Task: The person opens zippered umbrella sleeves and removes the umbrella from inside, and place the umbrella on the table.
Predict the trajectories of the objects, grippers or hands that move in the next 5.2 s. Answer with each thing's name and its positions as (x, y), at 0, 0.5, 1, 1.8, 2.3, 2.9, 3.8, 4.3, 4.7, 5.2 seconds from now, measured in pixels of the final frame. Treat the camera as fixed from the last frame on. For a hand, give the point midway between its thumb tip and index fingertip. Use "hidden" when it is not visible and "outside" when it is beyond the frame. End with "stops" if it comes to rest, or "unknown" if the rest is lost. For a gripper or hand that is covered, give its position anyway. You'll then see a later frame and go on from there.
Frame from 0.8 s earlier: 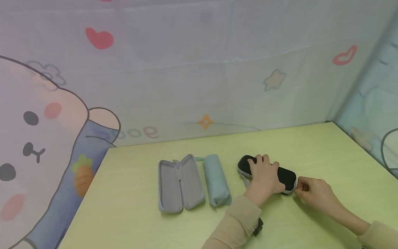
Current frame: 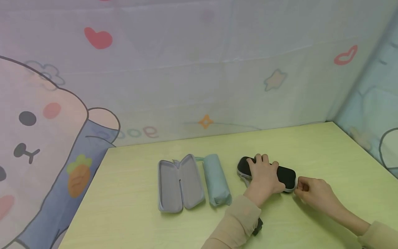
left hand: (274, 170) (261, 168) (257, 166) stops
right hand: (290, 188) (291, 188) (290, 187) (290, 188) (289, 189) (288, 189) (286, 190) (285, 191) (283, 190) (279, 190)

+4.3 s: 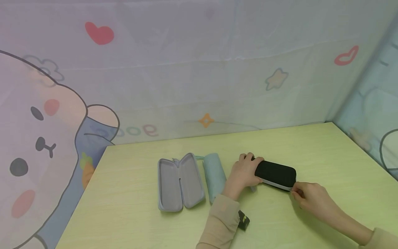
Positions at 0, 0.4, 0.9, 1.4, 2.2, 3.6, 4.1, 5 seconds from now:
right hand: (285, 191) (283, 190) (280, 190) (278, 190) (276, 189) (270, 187) (268, 187) (264, 185)

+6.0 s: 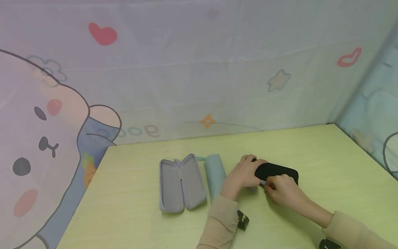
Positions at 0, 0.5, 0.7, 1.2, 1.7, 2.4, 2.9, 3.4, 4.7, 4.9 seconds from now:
right hand: (260, 184) (259, 184) (259, 184) (257, 183) (256, 183) (257, 182) (257, 181) (260, 174) (268, 163) (268, 164)

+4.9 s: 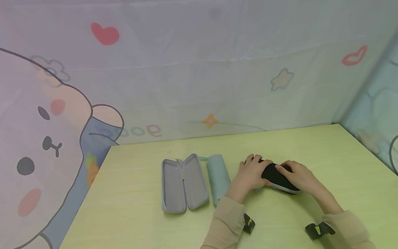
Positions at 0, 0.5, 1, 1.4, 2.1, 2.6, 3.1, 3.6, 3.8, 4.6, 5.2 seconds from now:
left hand: (267, 169) (265, 168) (262, 165) (258, 162) (257, 163) (263, 167) (272, 170) (285, 179) (286, 180) stops
right hand: (272, 164) (274, 167) (275, 170) (276, 172) (277, 174) (280, 173) (285, 176) stops

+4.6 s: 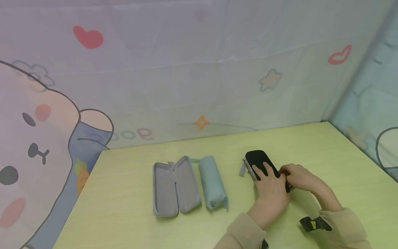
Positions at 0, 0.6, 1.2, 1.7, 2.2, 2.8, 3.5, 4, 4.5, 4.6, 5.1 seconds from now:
left hand: (281, 179) (280, 178) (278, 176) (278, 177) (279, 176) (279, 176) (277, 175) (276, 178) (272, 178) (271, 177) (269, 178)
right hand: (276, 174) (275, 176) (273, 173) (274, 170) (273, 169) (275, 174) (273, 174) (272, 174) (270, 173) stops

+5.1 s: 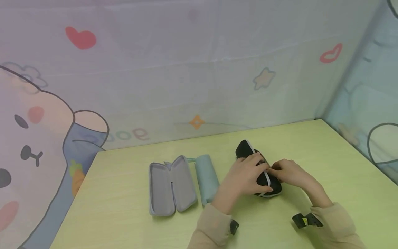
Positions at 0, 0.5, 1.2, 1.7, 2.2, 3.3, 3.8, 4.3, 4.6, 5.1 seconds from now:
black zippered hard case with grey lining: (258, 170) (257, 171) (256, 171) (254, 172) (252, 174) stops
left hand: (264, 175) (259, 176) (253, 179) (247, 183) (243, 184) (239, 186) (238, 189) stops
right hand: (262, 171) (262, 170) (262, 171) (261, 171) (261, 171) (252, 173) stops

